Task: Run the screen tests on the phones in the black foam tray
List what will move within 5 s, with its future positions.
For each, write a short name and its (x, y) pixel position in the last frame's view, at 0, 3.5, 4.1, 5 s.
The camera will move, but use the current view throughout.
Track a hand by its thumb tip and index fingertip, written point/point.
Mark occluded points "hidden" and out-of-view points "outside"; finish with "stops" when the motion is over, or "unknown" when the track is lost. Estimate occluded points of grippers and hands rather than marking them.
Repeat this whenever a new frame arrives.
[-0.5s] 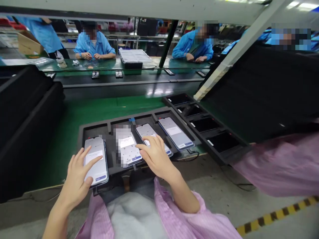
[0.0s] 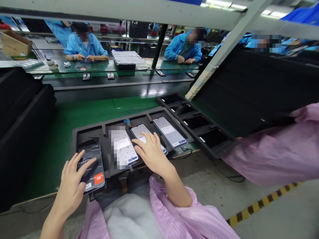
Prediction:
left hand: (85, 183)/(95, 160) (73, 167)/(80, 155) (72, 168)/(78, 157) (55, 176)/(78, 164)
right hand: (135, 146)/(133, 142) (197, 132)/(187, 128) (176, 154)/(169, 137) (125, 147)/(120, 149)

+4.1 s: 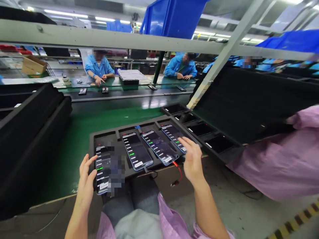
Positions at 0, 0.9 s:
left hand: (93, 168)/(96, 158) (81, 172)/(95, 166)
right hand: (189, 153)/(179, 140) (140, 148)/(135, 152)

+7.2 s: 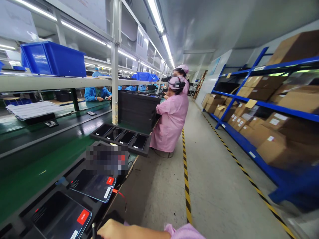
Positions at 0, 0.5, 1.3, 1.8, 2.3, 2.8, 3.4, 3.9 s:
bunch of black and red cables: (113, 201) (106, 214) (94, 224) (135, 212) (131, 198) (131, 190) (129, 175) (127, 182)

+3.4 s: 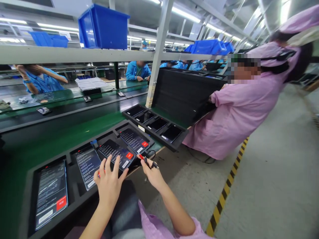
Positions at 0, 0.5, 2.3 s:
bunch of black and red cables: (148, 161) (144, 166) (160, 160)
left hand: (123, 167)/(118, 157) (121, 169)/(118, 160) (138, 150)/(137, 142)
right hand: (141, 159)/(136, 157) (137, 161)/(131, 158) (151, 154)/(145, 153)

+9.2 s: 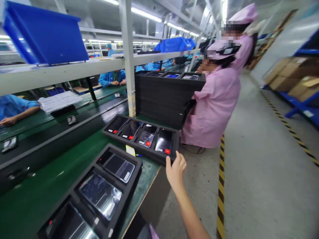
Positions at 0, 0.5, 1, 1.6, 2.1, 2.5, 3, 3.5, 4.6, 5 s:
black foam tray of phones: (95, 199) outside (80, 230) outside stops
right hand: (168, 157)/(173, 152) (120, 161)/(120, 156) (116, 165)/(119, 161) unknown

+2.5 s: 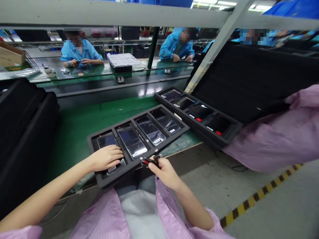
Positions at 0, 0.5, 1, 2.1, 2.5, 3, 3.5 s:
bunch of black and red cables: (151, 161) (147, 162) (129, 184) (124, 178) (126, 177) (129, 171) (129, 174)
smartphone with white label: (111, 153) (108, 153) (112, 160) stops
left hand: (119, 162)/(124, 159) (124, 158)/(119, 161) (133, 160)/(123, 164) (134, 154)/(125, 160) (136, 155)/(126, 162) (138, 156)/(126, 159) (138, 153)/(127, 159)
right hand: (146, 162)/(148, 169) (139, 166)/(139, 168) (124, 189)/(125, 189) (117, 183)/(119, 177) (117, 183)/(126, 178) (120, 178)/(126, 179) (120, 181)/(131, 179)

